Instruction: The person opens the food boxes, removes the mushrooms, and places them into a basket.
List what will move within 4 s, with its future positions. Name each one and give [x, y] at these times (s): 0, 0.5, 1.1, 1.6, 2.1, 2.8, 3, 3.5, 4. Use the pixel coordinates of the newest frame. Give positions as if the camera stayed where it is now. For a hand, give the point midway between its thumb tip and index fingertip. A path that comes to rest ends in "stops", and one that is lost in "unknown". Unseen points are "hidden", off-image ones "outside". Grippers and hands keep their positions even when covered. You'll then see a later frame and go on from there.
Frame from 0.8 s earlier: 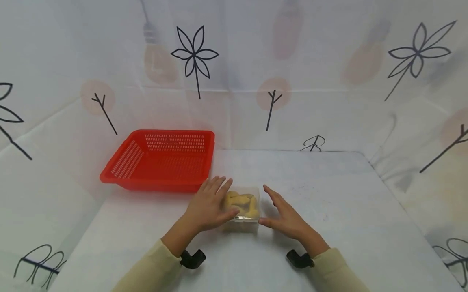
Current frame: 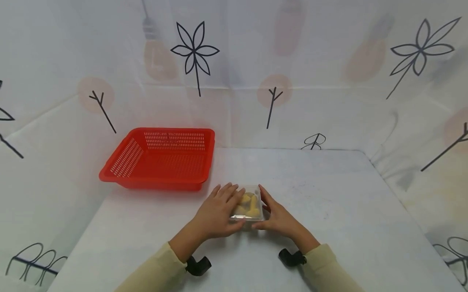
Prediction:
left hand: [252, 206] [252, 211] [255, 211] [254, 210] [255, 210] [257, 201] [256, 194] [253, 174] [246, 157]

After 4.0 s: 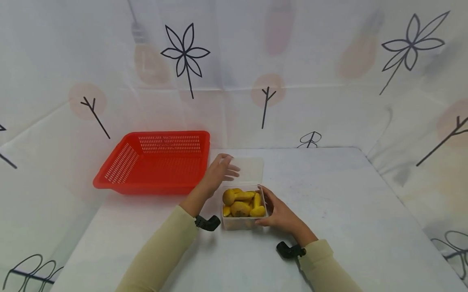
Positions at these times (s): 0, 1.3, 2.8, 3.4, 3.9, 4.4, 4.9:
left hand: [240, 159] [233, 161] [233, 167] [235, 175] [236, 184] [240, 190] [245, 195]

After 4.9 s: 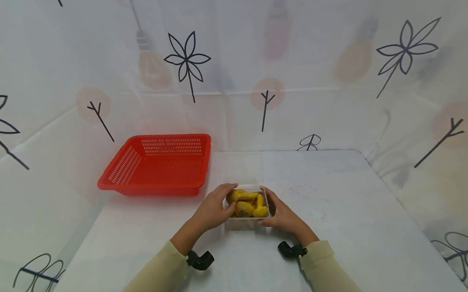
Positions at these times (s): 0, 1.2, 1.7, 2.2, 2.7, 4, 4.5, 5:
yellow mushroom with long stem: [241, 196] [241, 194] [235, 185] [222, 174] [207, 167] [183, 168] [183, 170] [183, 175]
left hand: [244, 196] [243, 196] [236, 188] [223, 177] [209, 170] [186, 169] stops

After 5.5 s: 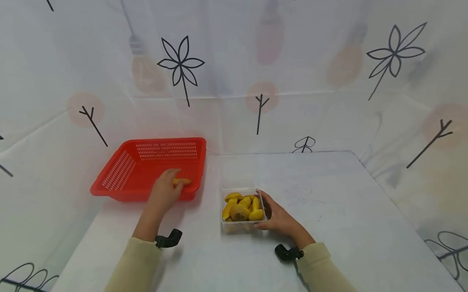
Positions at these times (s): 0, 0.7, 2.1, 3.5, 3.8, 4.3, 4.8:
left hand: [189, 176] [207, 184] [238, 205] [252, 214] stops

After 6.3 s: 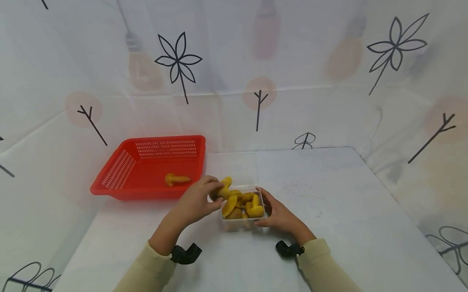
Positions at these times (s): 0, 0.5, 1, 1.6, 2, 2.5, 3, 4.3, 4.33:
yellow mushroom with brownish cap: [223, 190] [209, 180] [198, 173] [181, 169] [170, 170] [163, 174] [160, 177] [164, 180] [164, 180]
left hand: [230, 196] [216, 186] [204, 179] [187, 174] [178, 175] [171, 177] [168, 179] [178, 178] [179, 178]

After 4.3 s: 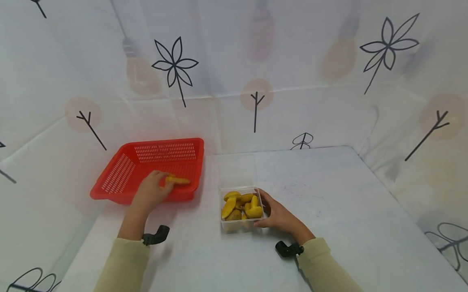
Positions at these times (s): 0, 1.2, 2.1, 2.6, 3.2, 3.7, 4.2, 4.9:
left hand: [177, 181] [201, 183] [225, 191] [233, 195] [240, 199] [245, 202] stops

